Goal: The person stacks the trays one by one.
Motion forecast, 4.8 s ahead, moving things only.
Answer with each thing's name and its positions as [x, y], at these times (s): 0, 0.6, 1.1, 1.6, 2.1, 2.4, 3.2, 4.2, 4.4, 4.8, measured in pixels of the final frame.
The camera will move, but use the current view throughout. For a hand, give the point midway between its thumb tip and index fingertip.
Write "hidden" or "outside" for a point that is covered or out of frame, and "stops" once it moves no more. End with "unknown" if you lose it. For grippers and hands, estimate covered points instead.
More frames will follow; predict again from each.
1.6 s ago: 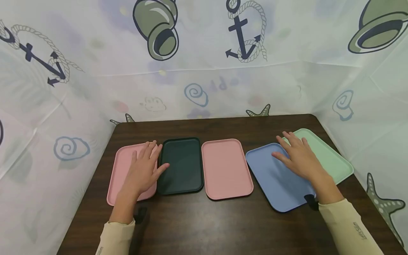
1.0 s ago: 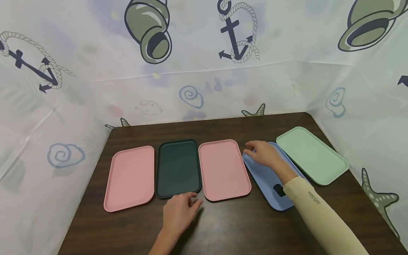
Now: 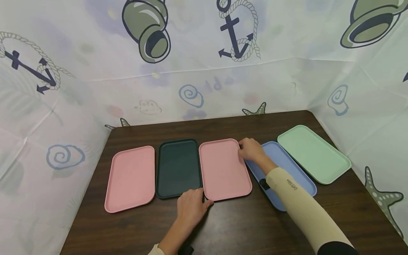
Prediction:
pink tray: [225, 169] [224, 162] [222, 158] [222, 157] [224, 158] stops
blue tray: [285, 169] [285, 169] [285, 169] [285, 169] [285, 169] [285, 169] [285, 169] [281, 177] [282, 177] [284, 179]
dark green tray: [179, 168] [176, 162] [176, 159] stops
left hand: [203, 201] [199, 190] [198, 187] [199, 185] [199, 184] [198, 187] [215, 194] [265, 200] [266, 200] [261, 199]
right hand: [234, 146] [234, 142] [231, 139] [231, 137] [232, 138] [235, 138] [293, 165] [308, 185] [308, 188] [308, 193]

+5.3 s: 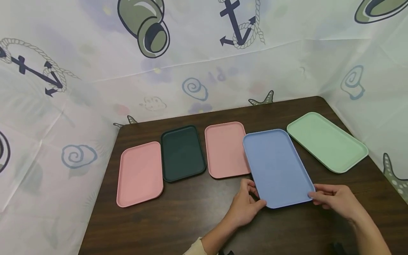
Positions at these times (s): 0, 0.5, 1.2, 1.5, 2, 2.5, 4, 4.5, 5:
blue tray: [277, 167] [244, 186] [234, 184] [233, 180] [233, 175] [230, 167] [229, 153] [228, 150] [229, 148]
left hand: [255, 193] [219, 212] [208, 209] [208, 203] [207, 195] [205, 187] [205, 171] [204, 168] [204, 166]
right hand: [305, 190] [271, 207] [258, 207] [258, 203] [255, 195] [252, 187] [248, 171] [248, 168] [247, 166]

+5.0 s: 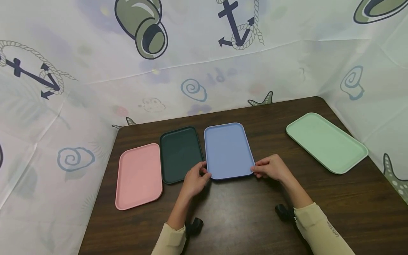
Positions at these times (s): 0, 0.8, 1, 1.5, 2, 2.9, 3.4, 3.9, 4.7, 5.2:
left hand: [204, 168] [204, 167] [204, 167] [204, 166] [204, 168] [169, 188] [164, 185] [162, 181] stops
right hand: [247, 168] [247, 168] [247, 168] [247, 168] [248, 166] [212, 180] [197, 168] stops

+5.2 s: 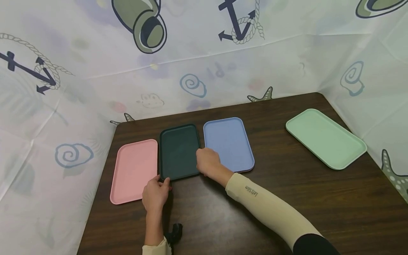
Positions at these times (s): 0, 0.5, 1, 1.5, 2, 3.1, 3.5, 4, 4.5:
dark green tray: [180, 152] [179, 155] [179, 156] [182, 161] [185, 169] [215, 178] [230, 181] [235, 178] [234, 175]
left hand: [159, 177] [155, 179] [153, 180] [156, 186] [161, 195] [190, 207] [203, 209] [208, 204] [207, 198]
right hand: [195, 165] [195, 166] [199, 167] [205, 167] [206, 172] [238, 188] [254, 196] [258, 195] [256, 190]

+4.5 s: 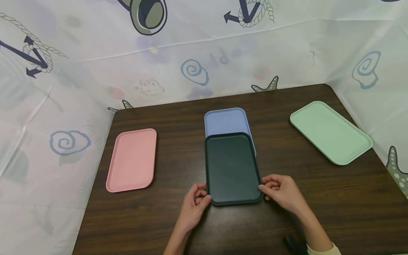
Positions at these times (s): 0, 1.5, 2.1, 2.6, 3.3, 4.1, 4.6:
dark green tray: [233, 169] [230, 146] [229, 142] [229, 139] stops
left hand: [205, 191] [203, 166] [203, 160] [204, 157] stops
right hand: [255, 184] [250, 160] [248, 154] [249, 150] stops

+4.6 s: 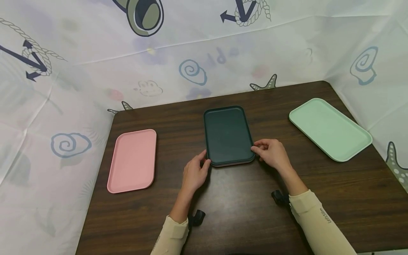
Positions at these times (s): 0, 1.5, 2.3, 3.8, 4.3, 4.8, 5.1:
left hand: [203, 155] [213, 162] [279, 170] [314, 149] [316, 154] [304, 150] [297, 151]
right hand: [248, 146] [307, 144] [362, 142] unknown

